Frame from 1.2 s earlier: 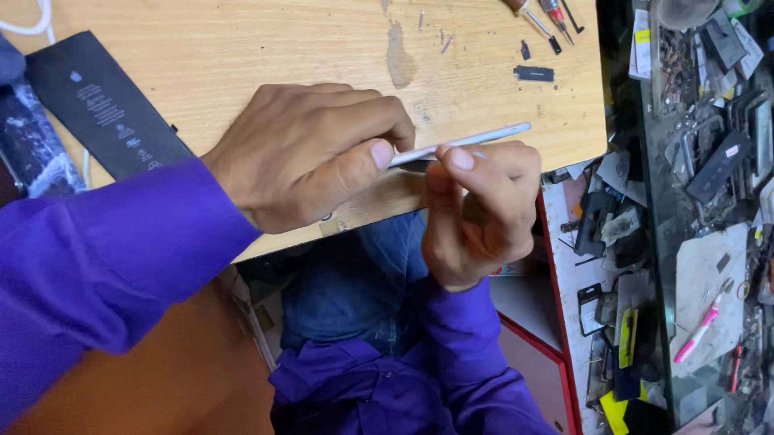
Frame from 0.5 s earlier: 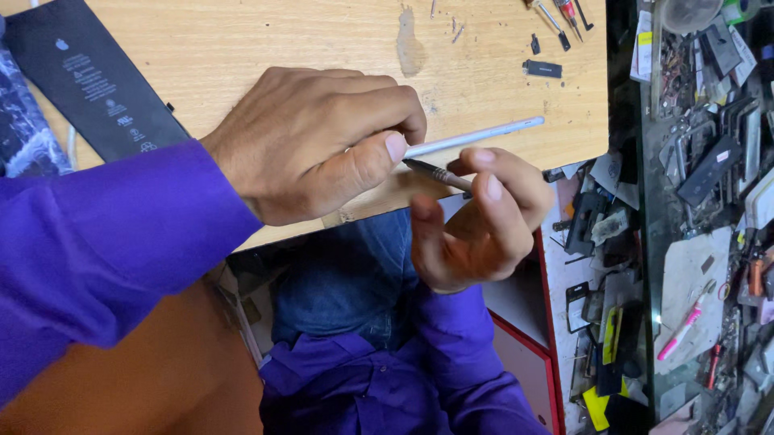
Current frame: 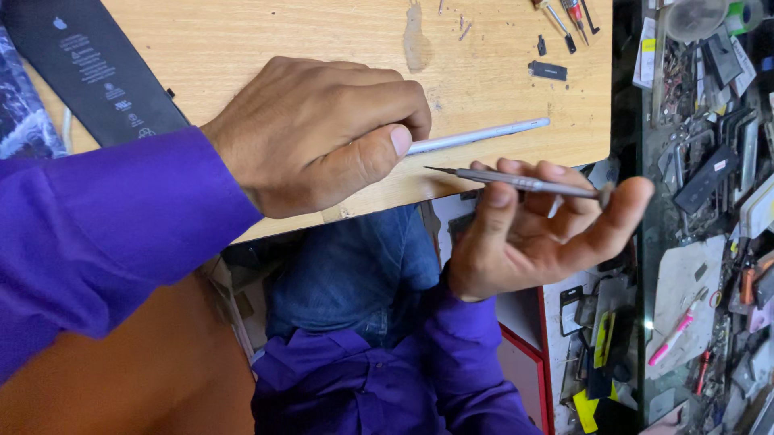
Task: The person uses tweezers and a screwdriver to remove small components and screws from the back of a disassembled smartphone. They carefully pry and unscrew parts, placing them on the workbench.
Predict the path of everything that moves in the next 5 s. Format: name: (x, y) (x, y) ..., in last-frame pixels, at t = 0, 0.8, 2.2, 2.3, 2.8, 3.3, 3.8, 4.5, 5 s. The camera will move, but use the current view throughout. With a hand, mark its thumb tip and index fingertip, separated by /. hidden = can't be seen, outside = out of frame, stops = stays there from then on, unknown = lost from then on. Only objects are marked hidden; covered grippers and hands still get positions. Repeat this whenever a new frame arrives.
silver precision screwdriver: (520, 182) hidden (456, 174) (458, 172) (434, 184) (422, 168) (431, 176) (422, 172) (423, 193)
silver smartphone: (443, 143) (457, 156) (443, 152) (444, 151) (443, 149) (444, 144) (446, 148) (450, 140) (436, 142)
left hand: (393, 145)/(401, 134) (409, 165)/(408, 143) (402, 155)/(389, 146) (402, 156)/(389, 146) (402, 152)/(393, 143) (398, 143)/(400, 135) (415, 135)/(414, 135) (389, 142)/(396, 137) (389, 142)/(393, 137)
right hand: (506, 180)/(641, 197) outside (407, 173)/(539, 191) (406, 171)/(532, 194) (401, 182)/(487, 201) (416, 187)/(470, 182) (419, 195)/(474, 188) (426, 179)/(477, 180) (416, 196)/(470, 213)

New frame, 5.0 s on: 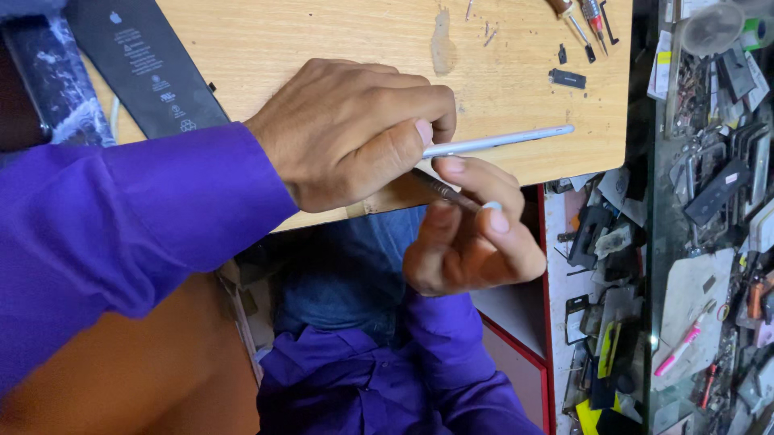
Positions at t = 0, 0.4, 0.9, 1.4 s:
silver precision screwdriver: (452, 195) (463, 194) (735, 77) hidden
left hand: (423, 144)/(422, 140) (420, 147)/(421, 140) (425, 135)/(431, 136) (440, 145)/(437, 139)
right hand: (444, 198)/(500, 215) (441, 184)/(551, 218) (740, 84)/outside outside

